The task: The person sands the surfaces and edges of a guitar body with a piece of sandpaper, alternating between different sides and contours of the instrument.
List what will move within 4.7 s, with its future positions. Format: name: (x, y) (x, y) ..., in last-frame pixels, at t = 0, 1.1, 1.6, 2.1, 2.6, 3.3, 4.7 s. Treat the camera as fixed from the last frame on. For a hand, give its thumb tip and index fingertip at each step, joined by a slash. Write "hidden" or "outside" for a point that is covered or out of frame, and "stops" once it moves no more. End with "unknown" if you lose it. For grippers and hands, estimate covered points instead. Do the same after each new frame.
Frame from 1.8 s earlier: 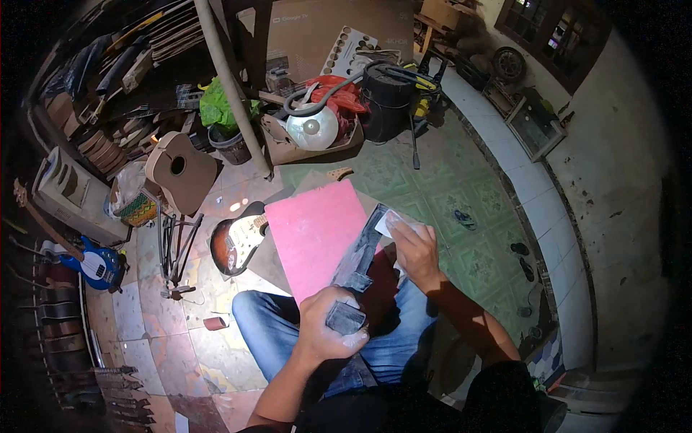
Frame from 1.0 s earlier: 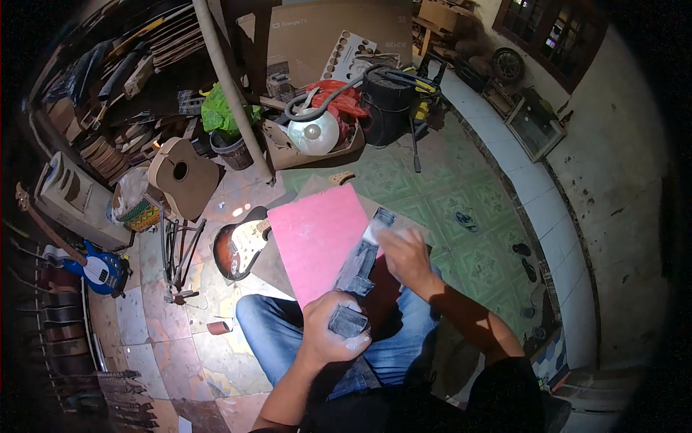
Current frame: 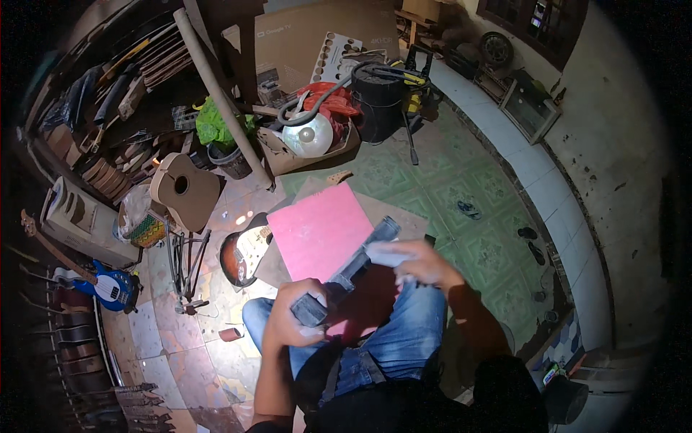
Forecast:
dark grey guitar body: (348, 276) (327, 240) (335, 259) (329, 257) (330, 261) (328, 260) (335, 242)
folded white sandpaper piece: (384, 253) (359, 278) (363, 276) (315, 294) (299, 291) (292, 286) (318, 269)
left hand: (329, 329)/(321, 305) (330, 297)/(324, 278) (278, 267)/(292, 280) (270, 281)/(277, 286) (267, 280)/(276, 287) (264, 277)/(274, 277) (285, 252)/(305, 245)
right hand: (399, 273)/(375, 250) (346, 278)/(340, 274) (367, 290)/(357, 267) (322, 320)/(314, 288) (302, 329)/(297, 288) (302, 326)/(291, 286) (326, 299)/(312, 269)

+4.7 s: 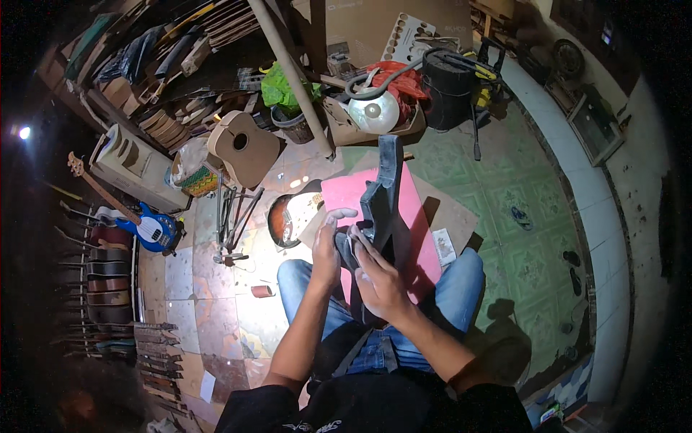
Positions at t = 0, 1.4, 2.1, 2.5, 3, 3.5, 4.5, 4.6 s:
dark grey guitar body: (381, 216) (391, 227) (391, 210) (383, 205) (384, 211) (390, 227) (415, 226) (412, 223)
folded white sandpaper piece: (358, 239) (400, 205) (398, 221) (391, 221) (376, 233) (395, 215) (415, 216) (423, 223)
left hand: (329, 217)/(351, 214) (397, 236)/(383, 242) (383, 219)/(375, 231) (362, 215)/(360, 223) (341, 216)/(352, 218) (373, 201)/(393, 212) (391, 198)/(424, 213) (384, 201)/(418, 214)
right hand: (360, 271)/(352, 238) (417, 232)/(398, 212) (417, 243)/(398, 230) (407, 250)/(386, 234) (376, 266)/(369, 235) (400, 243)/(384, 218) (445, 242)/(418, 217) (453, 248)/(422, 228)

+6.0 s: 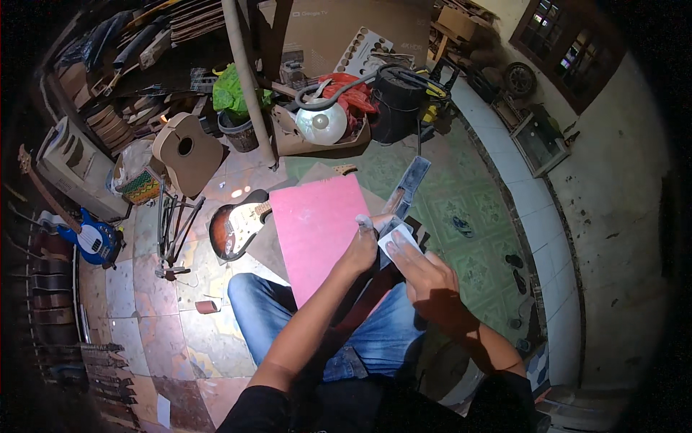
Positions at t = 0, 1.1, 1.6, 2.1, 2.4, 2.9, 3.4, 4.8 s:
dark grey guitar body: (386, 229) (389, 238) (387, 234) (387, 231) (375, 223) (368, 225) (377, 222) (379, 228)
folded white sandpaper piece: (398, 241) (404, 229) (404, 218) (397, 214) (425, 231) (411, 227) (385, 226) (391, 209)
left hand: (359, 219)/(403, 231) (369, 216)/(409, 224) (349, 210)/(399, 221) (349, 218)/(397, 224) (380, 234)/(372, 224) (369, 247)/(354, 225) (382, 254)/(368, 238) (384, 261)/(370, 243)
right hand: (414, 271)/(392, 245) (417, 261)/(398, 235) (418, 250)/(398, 225) (413, 241)/(396, 215) (435, 248)/(420, 221) (419, 257)/(407, 228) (394, 253)/(379, 233) (403, 239)/(385, 218)

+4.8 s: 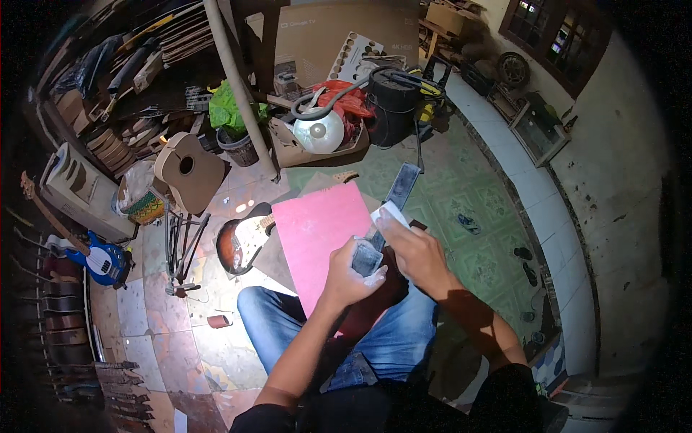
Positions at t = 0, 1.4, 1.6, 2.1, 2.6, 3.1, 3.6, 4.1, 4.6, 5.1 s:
dark grey guitar body: (377, 236) (371, 243) (373, 244) (374, 244) (374, 245) (378, 237) (381, 235) (388, 236) (391, 237) (394, 244)
folded white sandpaper piece: (388, 216) (400, 221) (413, 188) (399, 210) (405, 223) (376, 252) (381, 249) (408, 222) (415, 245) (430, 269)
left hand: (384, 268)/(370, 252) (355, 281)/(341, 266) (355, 283)/(343, 267) (357, 286)/(345, 271) (360, 283)/(347, 267) (363, 275)/(350, 258) (369, 274)/(355, 258) (384, 275)/(368, 258) (386, 277)/(374, 261) (389, 284)/(378, 268)
right hand: (402, 245)/(383, 226) (414, 243)/(391, 220) (430, 216)/(410, 188) (417, 231)/(401, 198) (411, 244)/(402, 208) (391, 279)/(368, 252) (395, 277)/(378, 249) (414, 236)/(407, 226) (410, 248)/(425, 231) (443, 254)/(435, 256)

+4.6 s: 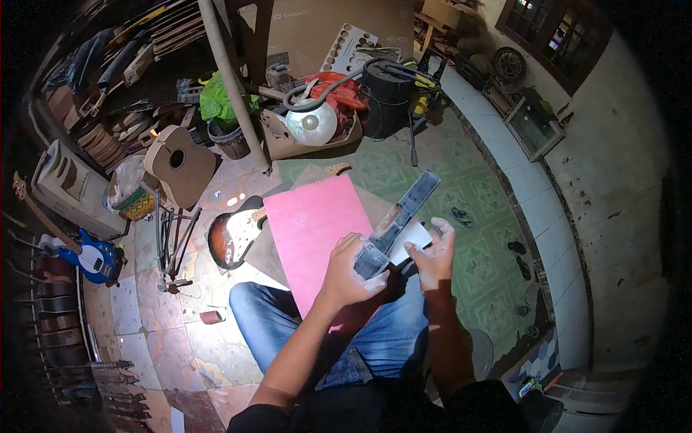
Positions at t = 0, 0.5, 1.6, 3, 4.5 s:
folded white sandpaper piece: (411, 240) (426, 265) (417, 255) (417, 254) (411, 249)
left hand: (382, 273)/(370, 257) (385, 280)/(373, 264) (404, 284)/(391, 267) (409, 285)/(394, 268) (404, 279)/(387, 264)
right hand: (406, 243)/(421, 225) (440, 250)/(431, 252) (403, 247)/(416, 251) (406, 242)/(414, 251) (395, 241)/(409, 246)

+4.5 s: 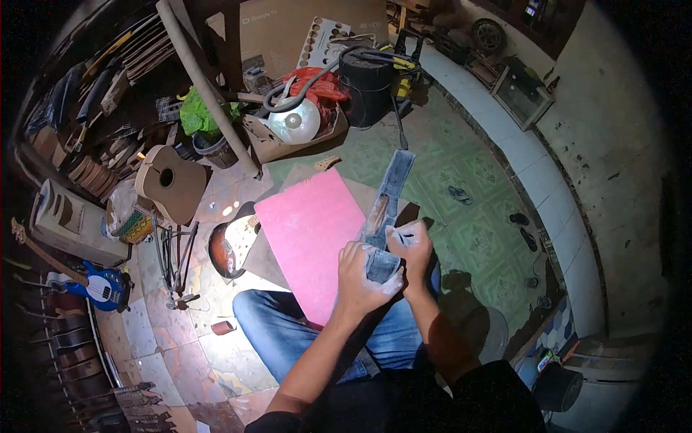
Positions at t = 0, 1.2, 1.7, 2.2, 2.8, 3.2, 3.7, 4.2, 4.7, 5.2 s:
dark grey guitar body: (377, 229) (366, 230) (368, 217) (352, 231) (350, 237) (324, 248) (334, 238) stops
folded white sandpaper piece: (403, 237) (406, 243) (384, 223) (372, 185) (386, 170) (346, 175) (381, 179) (344, 233) (331, 233) (329, 255)
left hand: (398, 270)/(378, 257) (380, 269)/(359, 249) (381, 259)/(358, 218) (357, 298)/(331, 269) (338, 301)/(319, 282) (322, 313)/(299, 294) (329, 295)/(308, 275) (326, 296)/(304, 279) (328, 300)/(306, 281) (331, 302)/(309, 282)
right hand: (386, 231)/(401, 234) (382, 245)/(398, 230) (364, 227)/(375, 192) (348, 189)/(359, 162) (361, 175)/(372, 152) (329, 181)/(332, 173) (367, 185)/(388, 167) (350, 242)/(338, 228) (346, 248)/(328, 238) (347, 266)/(325, 257)

